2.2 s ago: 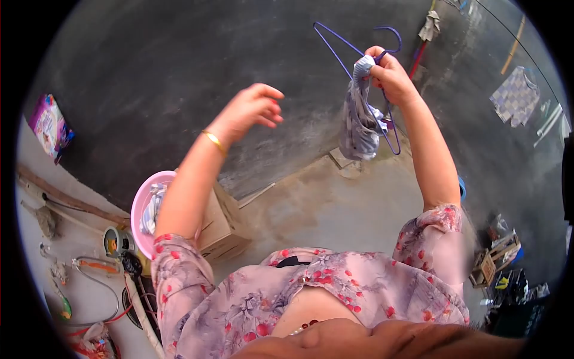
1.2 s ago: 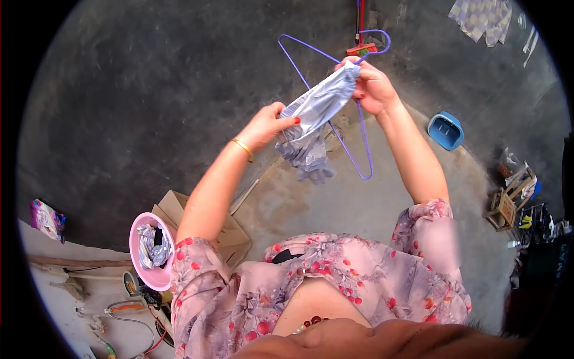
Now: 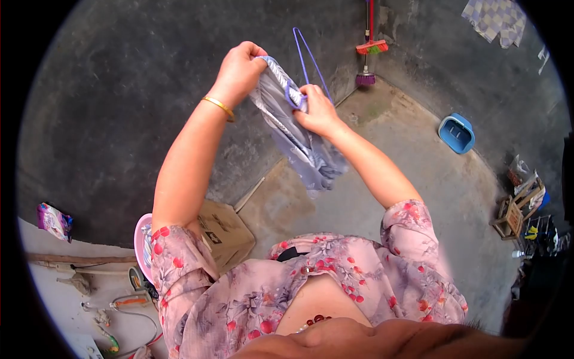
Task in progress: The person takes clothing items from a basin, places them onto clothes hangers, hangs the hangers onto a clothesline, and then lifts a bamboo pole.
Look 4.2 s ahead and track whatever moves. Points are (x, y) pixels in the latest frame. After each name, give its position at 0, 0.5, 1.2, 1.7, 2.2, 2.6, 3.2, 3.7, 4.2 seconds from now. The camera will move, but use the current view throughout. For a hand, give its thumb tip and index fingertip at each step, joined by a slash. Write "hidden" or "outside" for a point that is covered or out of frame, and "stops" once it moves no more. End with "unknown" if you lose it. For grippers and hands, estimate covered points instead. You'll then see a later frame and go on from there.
purple clothes hanger: (309, 74) (378, 88) (409, 65) (411, 71) (359, 73) (354, 66) (368, 37) outside (307, 23)
blue cloud-print shorts: (296, 130) (300, 107) (344, 67) (314, 81) (298, 76) (313, 71) (310, 45) (309, 42) (303, 59)
left hand: (261, 61)/(262, 58) (229, 58)/(225, 57) (293, 25)/(306, 30) (324, 41)/(323, 48) (315, 38)/(311, 43) (336, 36)/(334, 35) (342, 11)/(342, 10) outside (258, 21)/(263, 17)
right hand: (297, 109)/(302, 92) (384, 96)/(376, 86) (399, 48)/(399, 48) (416, 66)/(412, 62) (364, 68)/(357, 67) (368, 54)/(356, 50) (400, 62)/(404, 38) (350, 105)/(346, 89) (394, 84)/(391, 74)

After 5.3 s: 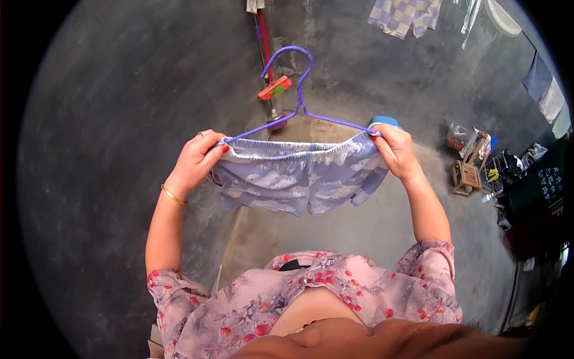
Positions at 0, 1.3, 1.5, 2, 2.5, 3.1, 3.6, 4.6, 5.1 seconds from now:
purple clothes hanger: (300, 130) outside hidden hidden outside stops
blue cloud-print shorts: (300, 175) (337, 75) outside outside outside stops
left hand: (224, 148)/(226, 143) (170, 187)/(172, 181) (169, 191)/(171, 187) (173, 189)/(174, 185) (192, 157)/(194, 153) (196, 178)/(197, 175) (197, 201)/(197, 197) (194, 202)/(194, 198) (189, 198)/(191, 195)
right hand: (375, 138)/(373, 134) outside unknown

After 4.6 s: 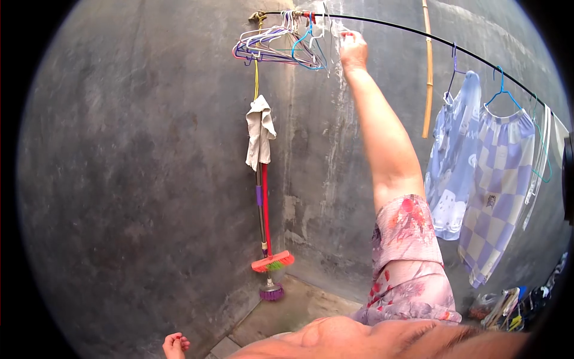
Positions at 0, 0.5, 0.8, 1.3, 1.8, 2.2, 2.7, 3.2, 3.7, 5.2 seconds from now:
white clothes hanger: (334, 38) (351, 56) (366, 144) (231, 339) hidden hidden hidden hidden hidden hidden
left hand: (178, 339)/(181, 335) (175, 333)/(179, 330) (182, 321)/(186, 318) (197, 345)/(198, 328) unknown
right hand: (347, 33)/(342, 34) (378, 74)/(370, 66) (390, 214)/(389, 194) outside unknown

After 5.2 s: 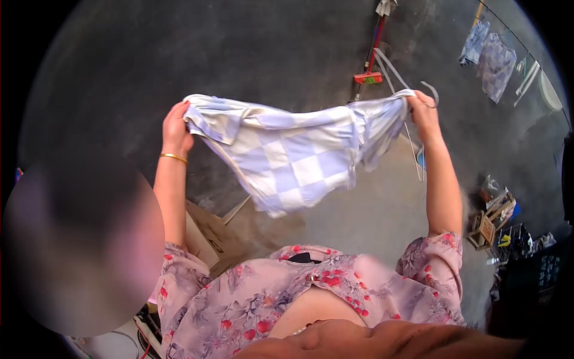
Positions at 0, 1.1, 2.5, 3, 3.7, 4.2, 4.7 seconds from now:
white clothes hanger: (404, 103) (448, 151) hidden hidden (513, 135) (489, 175) (487, 187)
lavender checkered shirt: (291, 151) (388, 119) hidden hidden (426, 139) (407, 140) (390, 127)
left hand: (187, 102)/(191, 99) (459, 75)/(470, 75) unknown
right hand: (408, 94)/(403, 97) (434, 145)/(432, 127) unknown

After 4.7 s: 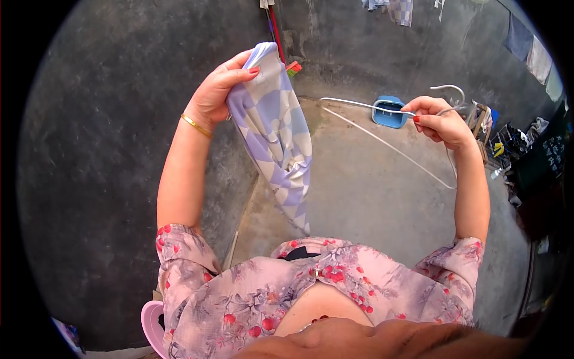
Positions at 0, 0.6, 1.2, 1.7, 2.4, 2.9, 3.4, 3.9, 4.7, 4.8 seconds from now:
white clothes hanger: (404, 133) (325, 164) (331, 143) (325, 132) (253, 106) (270, 92) (292, 95) (346, 78) (282, 93) (272, 95)
lavender checkered shirt: (274, 130) (277, 160) (305, 168) (280, 142) (266, 149) (278, 134) (290, 144) (326, 131) (305, 134) (303, 137)
left hand: (258, 69)/(273, 52) (309, 127)/(329, 105) (309, 123)/(301, 114) (300, 85)/(293, 90) (197, 64)/(201, 73) (223, 61)/(224, 68) (263, 78)/(266, 78) (215, 100)/(221, 78) (246, 69)/(249, 74) (237, 74)/(239, 78)
right hand: (415, 121)/(405, 114) (315, 132)/(305, 122) (327, 109)/(320, 118) (329, 175)/(319, 162) (357, 132)/(356, 131) (368, 134)/(362, 115) (330, 89)/(326, 72) (382, 47)/(375, 30) (406, 111)/(404, 98) (408, 110)/(404, 101)

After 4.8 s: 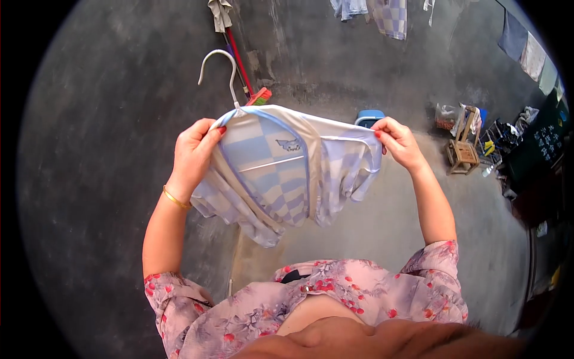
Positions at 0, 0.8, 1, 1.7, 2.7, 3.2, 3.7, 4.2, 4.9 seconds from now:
white clothes hanger: (254, 139) (229, 83) outside outside outside stops
lavender checkered shirt: (285, 171) (254, 157) (252, 82) outside outside stops
white clothes hanger: hidden hidden hidden hidden hidden outside outside outside (285, 151)
left hand: (221, 129)/(224, 131) (153, 177)/(150, 161) (153, 173)/(156, 166) (175, 118)/(177, 114) (169, 142)/(171, 139) (164, 175)/(166, 173) (162, 193)/(164, 191) (162, 213)/(164, 209) (195, 269)/(198, 265)
right hand: (376, 139)/(372, 131) (299, 79)/(294, 80) outside outside outside outside outside outside (290, 145)/(285, 145)

